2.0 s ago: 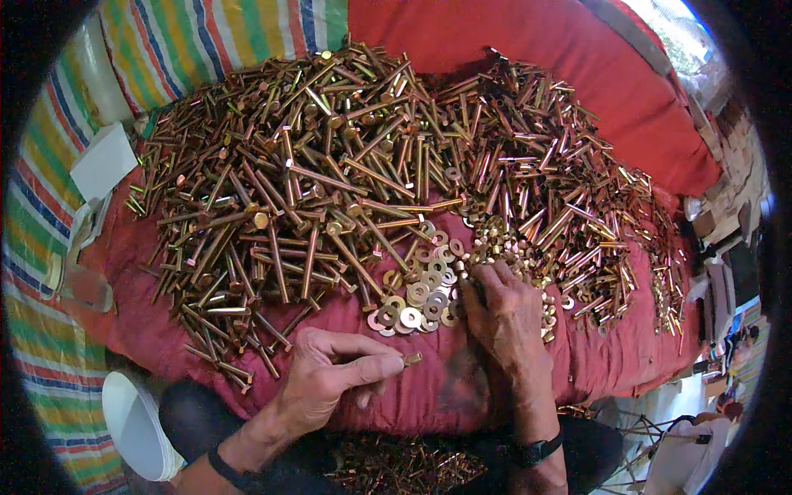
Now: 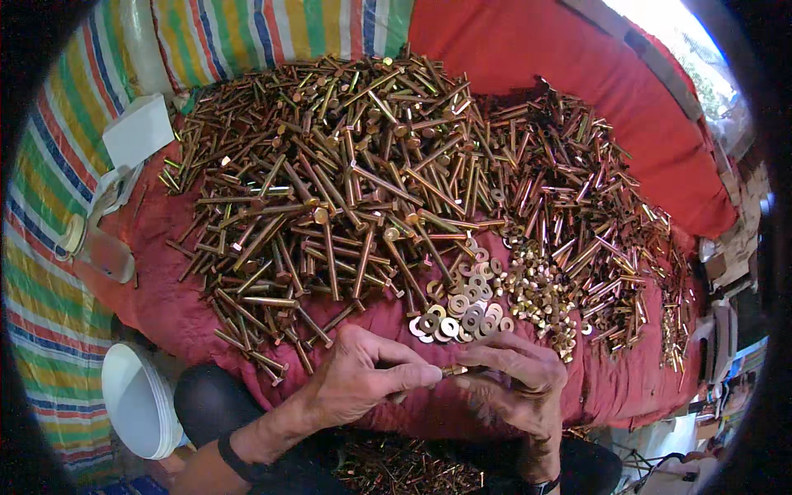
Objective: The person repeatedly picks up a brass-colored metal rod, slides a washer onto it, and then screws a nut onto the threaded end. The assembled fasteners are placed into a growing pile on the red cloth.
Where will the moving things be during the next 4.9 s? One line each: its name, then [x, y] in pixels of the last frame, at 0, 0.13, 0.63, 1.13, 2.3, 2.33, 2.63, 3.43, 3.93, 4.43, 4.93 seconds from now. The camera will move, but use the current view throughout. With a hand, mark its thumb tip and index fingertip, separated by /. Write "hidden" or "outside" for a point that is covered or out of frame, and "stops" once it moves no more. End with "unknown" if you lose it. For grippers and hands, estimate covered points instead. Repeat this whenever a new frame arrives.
long brass hex bolt: [406, 272] [406, 272] [406, 272] [406, 272] [430, 310] [431, 311] [438, 322] [424, 355] [455, 373] [451, 376] [444, 374]
flat brass washer: hidden hidden hidden hidden hidden hidden hidden [465, 338] [474, 369] hidden hidden
brass expansion sleeve: hidden hidden hidden hidden hidden hidden [502, 324] [497, 349] [512, 349] [529, 349] [461, 371]
left hand: [432, 371]/[432, 377] [433, 373]/[433, 379] [433, 377]/[433, 380] [438, 377]/[437, 382] [417, 310]/[430, 291] [419, 311]/[433, 291] [438, 337]/[441, 317] [422, 363]/[417, 357] [443, 379]/[439, 373] [436, 376]/[436, 370] [434, 379]/[444, 375]
right hand: [455, 388]/[461, 359] [454, 384]/[462, 365] [452, 393]/[460, 366] [448, 377]/[463, 341] [554, 262]/[552, 245] [551, 273]/[549, 256] [494, 334]/[498, 315] [470, 353]/[471, 347] [576, 306]/[564, 327] [557, 322]/[535, 340] [505, 328]/[497, 317]

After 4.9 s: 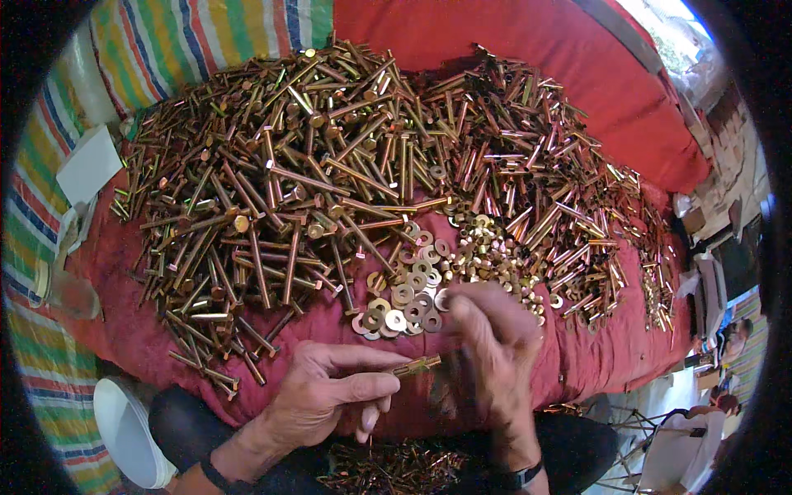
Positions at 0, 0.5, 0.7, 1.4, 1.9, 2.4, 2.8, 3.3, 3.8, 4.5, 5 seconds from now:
long brass hex bolt: [394, 372] [389, 372] [392, 373] [367, 377] [370, 376] [370, 375] [376, 377] [373, 367] [378, 373] [378, 371] [382, 375]
brass expansion sleeve: [413, 366] [404, 367] [409, 368] [388, 374] [391, 372] [392, 372] [402, 371] [394, 362] [401, 369] stops
small brass nut: hidden hidden hidden [413, 371] [418, 368] [418, 367] [423, 367] [418, 356] [422, 364] [415, 364] [424, 407]
left hand: [383, 379]/[398, 372] [383, 373]/[394, 369] [393, 376]/[396, 374] [368, 366]/[369, 383] [375, 364]/[372, 383] [374, 363]/[372, 384] [382, 374]/[381, 373] [370, 367]/[375, 366] [378, 372]/[381, 375] stops
right hand: [454, 315]/[446, 304] [472, 293]/[485, 286] [477, 290]/[486, 261] [416, 387]/[413, 360] [420, 382]/[417, 360] [424, 382]/[424, 362] [418, 366]/[424, 359] [417, 378]/[435, 336] [420, 377]/[432, 351] [406, 379]/[417, 337] [400, 384]/[414, 357]

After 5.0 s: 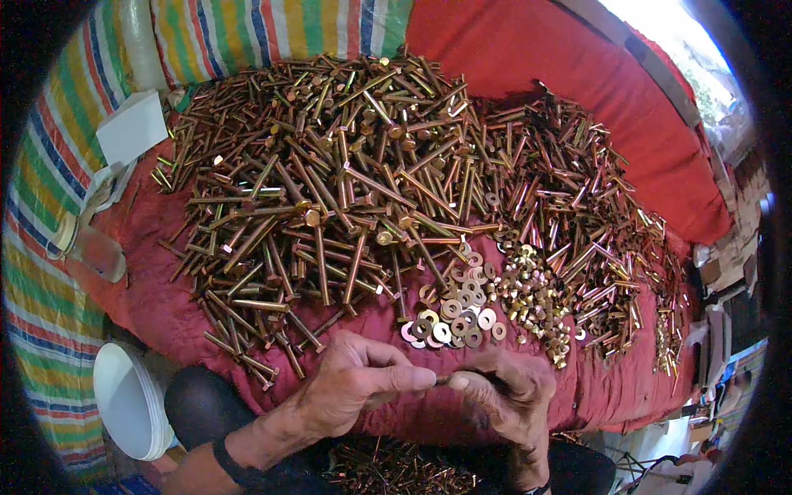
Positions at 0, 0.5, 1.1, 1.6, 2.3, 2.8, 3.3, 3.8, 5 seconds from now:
long brass hex bolt: [431, 381] [435, 441] hidden hidden hidden hidden hidden hidden hidden
brass expansion sleeve: [442, 380] [445, 447] hidden hidden hidden hidden hidden hidden hidden
small brass nut: [461, 415] [461, 453] hidden hidden hidden hidden hidden hidden hidden
long brass hex bolt: [397, 285] [397, 285] [413, 312] [428, 338] [431, 359] [441, 364] [424, 349] [433, 375] [438, 361]
flat brass washer: hidden hidden hidden hidden hidden hidden [415, 349] [421, 374] hidden
brass expansion sleeve: hidden hidden hidden hidden hidden hidden [471, 340] [477, 369] [455, 355]
left hand: [426, 378]/[424, 387] [438, 402]/[423, 404] [395, 311]/[410, 293] [436, 351]/[436, 335] [416, 369]/[410, 361] [429, 381]/[430, 375] [407, 359]/[403, 352] [410, 378]/[404, 372] [445, 372]/[451, 344]
right hand: [443, 391]/[459, 368] [503, 349]/[522, 366] [534, 249]/[524, 227] [544, 250]/[545, 232] [513, 328]/[517, 318] [464, 371]/[467, 354] [481, 365]/[485, 333] [494, 377]/[487, 352] [508, 325]/[510, 315]

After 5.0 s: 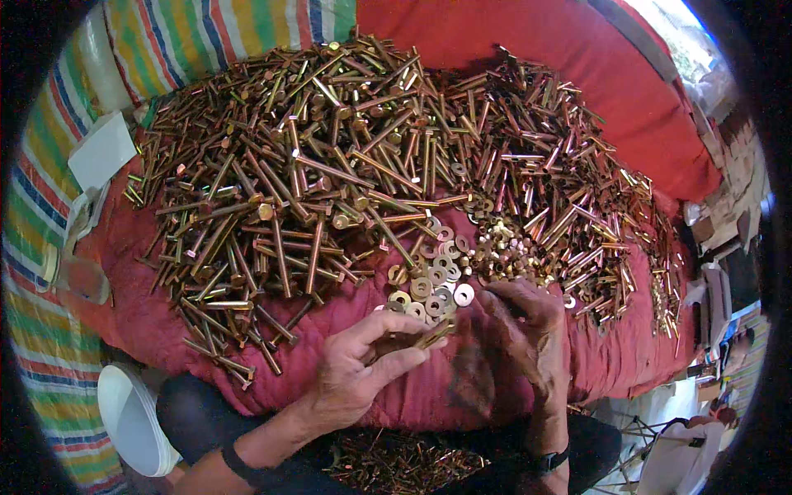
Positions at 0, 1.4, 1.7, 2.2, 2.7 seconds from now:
long brass hex bolt: [411, 345] [401, 352] [403, 368] [404, 371] [404, 363]
brass expansion sleeve: [431, 337] [419, 343] [419, 364] [421, 368] [420, 360]
small brass nut: hidden [467, 330] [444, 362] [441, 363] [441, 354]
left hand: [421, 356]/[425, 326] [405, 351]/[418, 349] [400, 363]/[407, 372] [401, 374]/[399, 376] [404, 369]/[403, 362]
right hand: [487, 300]/[489, 289] [462, 345]/[460, 314] [446, 377]/[444, 349] [438, 375]/[442, 352] [443, 375]/[451, 336]

